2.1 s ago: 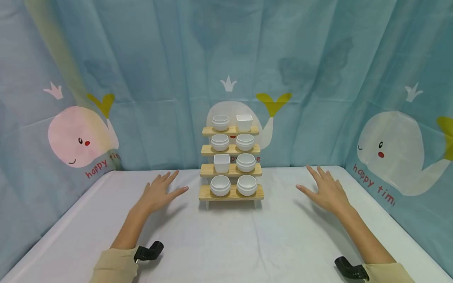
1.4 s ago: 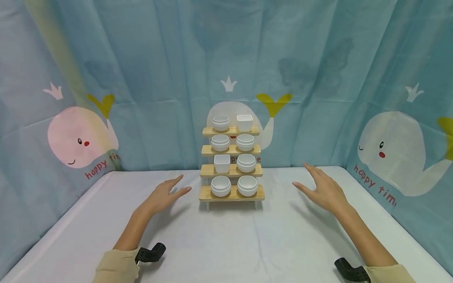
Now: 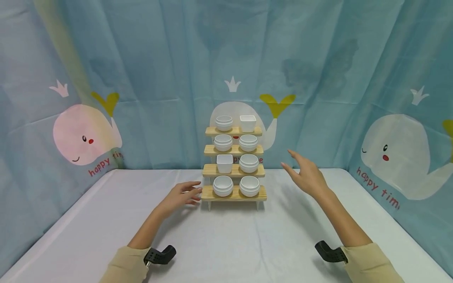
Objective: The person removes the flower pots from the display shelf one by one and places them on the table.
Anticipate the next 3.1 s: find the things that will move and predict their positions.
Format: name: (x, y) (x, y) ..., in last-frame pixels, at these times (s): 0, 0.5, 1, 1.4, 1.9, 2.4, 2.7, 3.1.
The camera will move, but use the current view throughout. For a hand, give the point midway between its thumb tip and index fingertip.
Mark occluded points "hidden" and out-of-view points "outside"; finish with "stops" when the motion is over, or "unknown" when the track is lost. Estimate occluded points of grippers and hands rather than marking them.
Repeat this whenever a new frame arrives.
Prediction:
right hand: (283, 158) (273, 149) (266, 141) (262, 136) (256, 132) (250, 128) (245, 126) (239, 124)

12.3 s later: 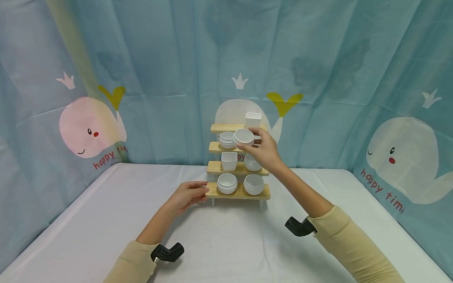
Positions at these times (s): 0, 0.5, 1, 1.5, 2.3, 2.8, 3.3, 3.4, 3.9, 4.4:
round white flower pot: (243, 138) (245, 145) (244, 151) (245, 158) (243, 167) (241, 174) (238, 180) (237, 181) (231, 188) (226, 197)
right hand: (239, 137) (240, 143) (239, 150) (239, 158) (238, 168) (237, 174) (232, 180) (232, 182) (226, 189) (220, 198)

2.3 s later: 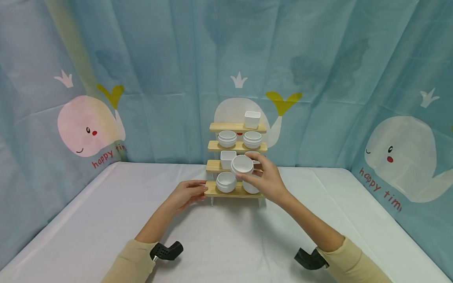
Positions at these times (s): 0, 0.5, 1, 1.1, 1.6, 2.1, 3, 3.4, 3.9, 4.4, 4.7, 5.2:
round white flower pot: (242, 166) (240, 173) (237, 179) (236, 180) (230, 187) (225, 196) (220, 207) (218, 210) (216, 212) (216, 216) stops
right hand: (237, 166) (236, 173) (231, 179) (231, 180) (225, 188) (219, 197) (214, 207) (212, 211) (212, 213) stops

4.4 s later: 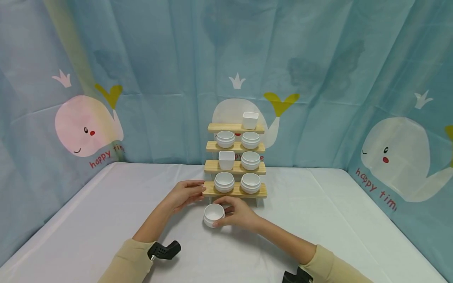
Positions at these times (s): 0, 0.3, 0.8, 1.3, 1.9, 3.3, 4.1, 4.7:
right hand: (209, 216) (209, 217) (210, 215) (212, 212) (214, 207) (227, 188) (240, 175) (247, 168)

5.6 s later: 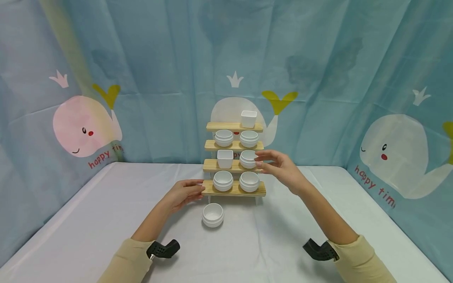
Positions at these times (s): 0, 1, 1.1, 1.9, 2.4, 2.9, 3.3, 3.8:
right hand: (253, 160) (256, 148) (256, 146) (257, 137) (257, 130) (258, 127) (256, 124) (255, 119)

